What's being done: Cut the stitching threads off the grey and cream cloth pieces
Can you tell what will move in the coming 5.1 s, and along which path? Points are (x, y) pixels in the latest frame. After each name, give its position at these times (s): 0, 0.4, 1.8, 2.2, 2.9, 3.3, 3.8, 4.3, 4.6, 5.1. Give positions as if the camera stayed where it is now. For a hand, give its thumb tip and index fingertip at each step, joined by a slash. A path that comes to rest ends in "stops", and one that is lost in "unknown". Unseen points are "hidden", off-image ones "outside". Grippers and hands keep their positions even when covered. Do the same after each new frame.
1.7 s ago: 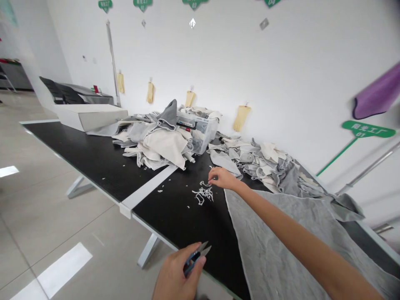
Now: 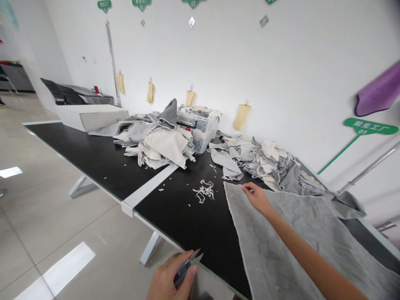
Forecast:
blue-handled thread snips: (188, 265) (185, 266) (199, 257) (227, 200) (229, 180) (231, 181) (232, 184) (216, 173) (218, 172) (225, 181)
grey cloth with white stitched edges: (297, 242) (297, 242) (291, 234) (291, 234) (296, 231) (297, 232) (292, 231) (292, 231) (289, 226) (293, 230)
left hand: (194, 267)/(195, 253) (192, 269)/(193, 254) (205, 259)/(204, 244) (232, 200)/(232, 194) (234, 182)/(233, 179) (235, 182)/(235, 178) (237, 184)/(237, 181) (220, 171)/(219, 170) (221, 172)/(220, 170) (229, 182)/(228, 180)
right hand: (241, 188)/(240, 190) (208, 186)/(202, 188) (230, 177)/(228, 180) (233, 177)/(232, 181) (240, 176)/(239, 178) (244, 178)/(242, 173) (248, 181)/(247, 178) (224, 185)/(225, 183) (225, 183)/(222, 184) (234, 179)/(232, 180)

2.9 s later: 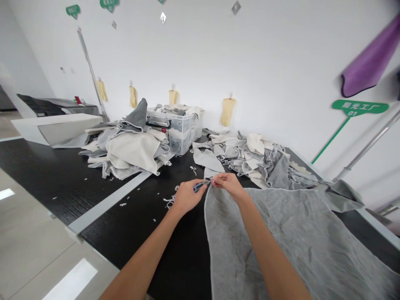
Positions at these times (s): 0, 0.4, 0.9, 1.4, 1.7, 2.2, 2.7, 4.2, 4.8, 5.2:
blue-handled thread snips: (201, 185) (202, 185) (204, 189) (186, 178) (188, 176) (197, 186) (202, 190) (205, 189) (202, 190) (192, 179)
grey cloth with white stitched edges: (281, 240) (282, 241) (275, 241) (275, 241) (271, 235) (276, 241) (277, 241) (276, 243) stops
left hand: (205, 186)/(206, 182) (206, 186)/(208, 182) (208, 189)/(210, 184) (190, 175)/(191, 174) (191, 176)/(191, 174) (201, 187)/(202, 184) (206, 191)/(207, 186) (209, 191)/(209, 185) (207, 190)/(207, 188) (195, 180)/(194, 176)
right hand: (212, 179)/(213, 181) (219, 180)/(218, 175) (223, 183)/(223, 180) (200, 190)/(203, 187) (201, 187)/(199, 189) (209, 182)/(209, 183) (213, 181)/(214, 179) (210, 182)/(211, 180) (213, 181)/(214, 179) (213, 182)/(215, 179)

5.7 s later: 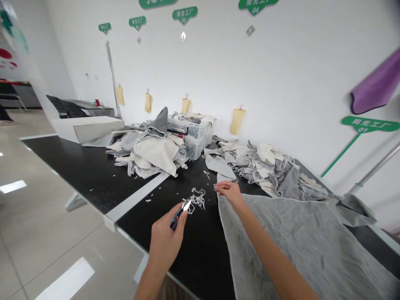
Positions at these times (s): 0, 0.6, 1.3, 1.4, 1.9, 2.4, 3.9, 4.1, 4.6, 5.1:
blue-handled thread snips: (180, 214) (158, 245) (160, 251) (160, 251) (159, 254) (178, 257) outside outside outside outside
grey cloth with white stitched edges: (289, 246) (289, 246) (289, 246) (289, 246) (289, 246) (289, 246) (283, 248) (283, 247) (279, 257) (278, 259)
left hand: (186, 213)/(186, 205) (164, 243)/(167, 232) (165, 251)/(168, 237) (165, 251)/(168, 236) (164, 254)/(167, 239) (184, 259)/(185, 243) outside outside outside/(250, 299) outside/(244, 299)
right hand: (214, 187)/(217, 186) (197, 194)/(190, 194) (195, 198)/(193, 200) (198, 197)/(191, 198) (197, 187)/(197, 187) (273, 233)/(266, 229) outside outside outside outside

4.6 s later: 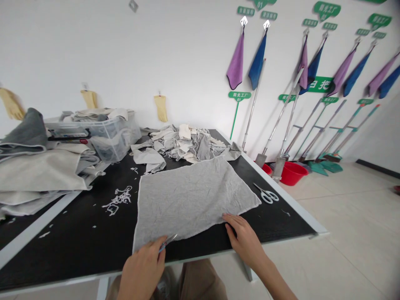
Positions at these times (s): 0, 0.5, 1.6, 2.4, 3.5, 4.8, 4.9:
blue-handled thread snips: (167, 242) (162, 245) (160, 248) (158, 249) (271, 218) (269, 210) (268, 210)
left hand: (160, 247)/(166, 238) (155, 251)/(162, 241) (156, 253)/(163, 241) (158, 250)/(161, 240) (269, 212)/(275, 222) (273, 207)/(276, 214) (272, 208)/(276, 215)
right hand: (229, 225)/(221, 217) (265, 210)/(266, 206) (267, 203)/(267, 203) (269, 209)/(267, 210) (280, 208)/(276, 210) stops

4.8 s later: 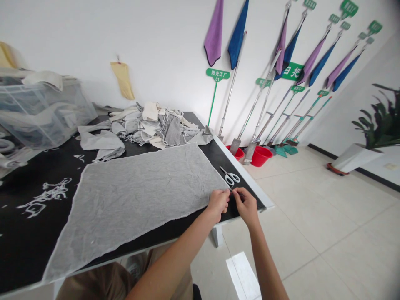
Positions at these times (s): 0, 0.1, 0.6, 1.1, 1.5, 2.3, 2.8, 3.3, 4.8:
right hand: (235, 191)/(233, 193) (235, 191)/(232, 193) (234, 191)/(233, 193) (235, 191)/(233, 194) (236, 191)/(234, 193) (235, 192)/(233, 194) (235, 192)/(234, 194) (236, 192)/(235, 194) (148, 169)/(156, 169)

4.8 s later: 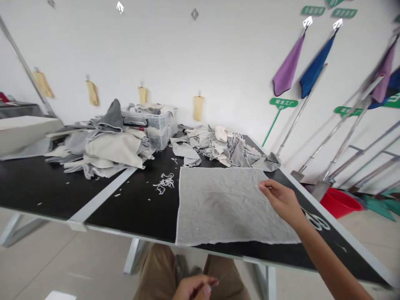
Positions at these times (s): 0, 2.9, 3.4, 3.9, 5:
blue-handled thread snips: hidden hidden hidden (201, 178) (269, 159)
grey cloth with white stitched edges: (228, 202) (228, 202) (227, 200) (227, 200) (246, 193)
right hand: (260, 187)/(259, 188) (273, 172)/(271, 173) (265, 168)/(263, 167) (264, 169)/(263, 170) (278, 160)/(279, 159)

